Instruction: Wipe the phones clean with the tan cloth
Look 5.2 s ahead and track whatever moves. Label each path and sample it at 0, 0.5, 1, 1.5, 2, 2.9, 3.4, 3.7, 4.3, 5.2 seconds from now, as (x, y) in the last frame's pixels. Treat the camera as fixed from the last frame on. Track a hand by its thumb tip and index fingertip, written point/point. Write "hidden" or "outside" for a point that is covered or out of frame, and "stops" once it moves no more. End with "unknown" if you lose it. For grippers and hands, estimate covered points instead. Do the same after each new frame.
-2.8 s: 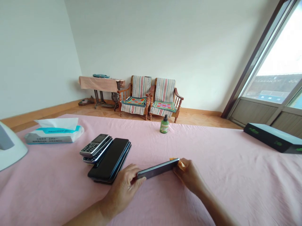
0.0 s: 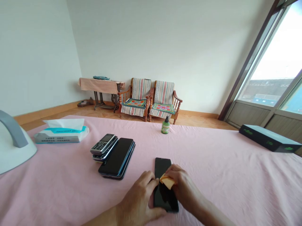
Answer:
tan cloth: (168, 181) (164, 169) stops
left hand: (165, 219)/(165, 188) (157, 188)/(160, 175) (152, 180)/(156, 169) (153, 181)/(153, 166) (155, 182)/(153, 171) (159, 183)/(144, 189) (159, 184)/(144, 190) (158, 183)/(144, 190) (146, 188)/(144, 190) (152, 194)/(152, 192)
right hand: (175, 184)/(163, 183) (172, 174)/(160, 167) stops

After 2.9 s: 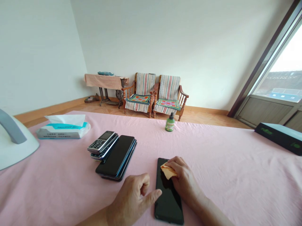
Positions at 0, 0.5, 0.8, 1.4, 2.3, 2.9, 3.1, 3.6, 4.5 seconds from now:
tan cloth: (168, 171) (168, 170) (168, 171) (168, 171) (168, 171) (164, 165) (160, 180) (159, 175) (158, 167)
left hand: (160, 189)/(143, 196) (160, 190)/(143, 196) (160, 190)/(143, 196) (146, 193)/(144, 197) (153, 201)/(153, 199) outside/(162, 206) outside/(160, 210) outside/(162, 208) (167, 225)/(163, 206)
right hand: (178, 178)/(164, 169) (177, 178)/(163, 169) (178, 178)/(163, 169) (177, 178)/(163, 169) (178, 177)/(163, 168) (171, 171)/(158, 167) (167, 178)/(154, 174) (164, 175)/(154, 177) (167, 168)/(158, 170)

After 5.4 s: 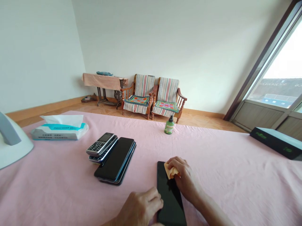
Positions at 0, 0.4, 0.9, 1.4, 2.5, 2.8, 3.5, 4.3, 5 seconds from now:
black smartphone: (170, 195) (170, 195) (170, 195) (170, 195) (169, 195) (170, 195) (169, 196) (169, 198) (168, 187)
tan cloth: (170, 171) (170, 174) (172, 169) (176, 172) (176, 191) (165, 168) (165, 171) (164, 174) outside
left hand: outside/(163, 211) outside/(164, 211) outside/(164, 212) outside/(164, 210) outside/(166, 213) outside/(163, 213) outside/(160, 190) outside/(162, 189) outside/(160, 187)
right hand: (179, 176)/(169, 171) (172, 175)/(166, 173) (176, 169)/(169, 173) (178, 172)/(174, 179) (176, 188)/(172, 194) (167, 166)/(162, 171) (168, 170)/(162, 173) (166, 173)/(160, 178) outside

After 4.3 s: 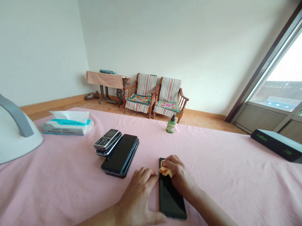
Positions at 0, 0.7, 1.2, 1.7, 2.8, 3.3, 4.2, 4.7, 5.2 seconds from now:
black smartphone: (170, 190) (170, 181) (171, 188) (167, 182) (196, 159) (200, 169) (200, 165) stops
tan cloth: (166, 169) (177, 216) (188, 195) (184, 184) hidden hidden (197, 192) (190, 181) (201, 181)
left hand: outside/(163, 183) (163, 225)/(162, 180) (165, 225)/(165, 181) (171, 217)/(168, 185) (196, 166)/(204, 164) (195, 186)/(201, 166) (181, 167)/(188, 167) (177, 155)/(179, 155) (187, 160)/(186, 162)
right hand: (168, 168)/(161, 172) (168, 225)/(168, 216) (182, 192)/(181, 199) (177, 176)/(175, 180) unknown

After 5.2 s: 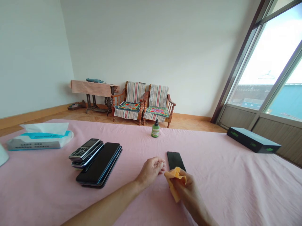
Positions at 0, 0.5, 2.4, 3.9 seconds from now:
tan cloth: (175, 180) (168, 184) (165, 189) (168, 179)
black smartphone: (100, 162) (110, 154) hidden (148, 188)
left hand: (165, 163)/(166, 165) (117, 160)/(119, 149) unknown
right hand: (169, 174)/(169, 180) (169, 189)/(163, 191) (168, 194)/(161, 195) (165, 179)/(161, 180)

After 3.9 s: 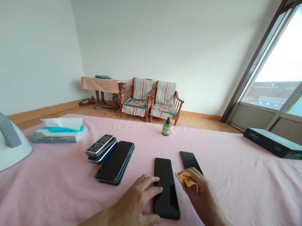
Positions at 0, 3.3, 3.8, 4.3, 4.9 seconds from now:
tan cloth: (187, 180) (159, 164) (154, 165) (167, 163) (168, 164)
right hand: (183, 180)/(179, 181) (166, 163)/(158, 164) (162, 164)/(152, 163) (170, 163)/(164, 161) (173, 166)/(166, 165)

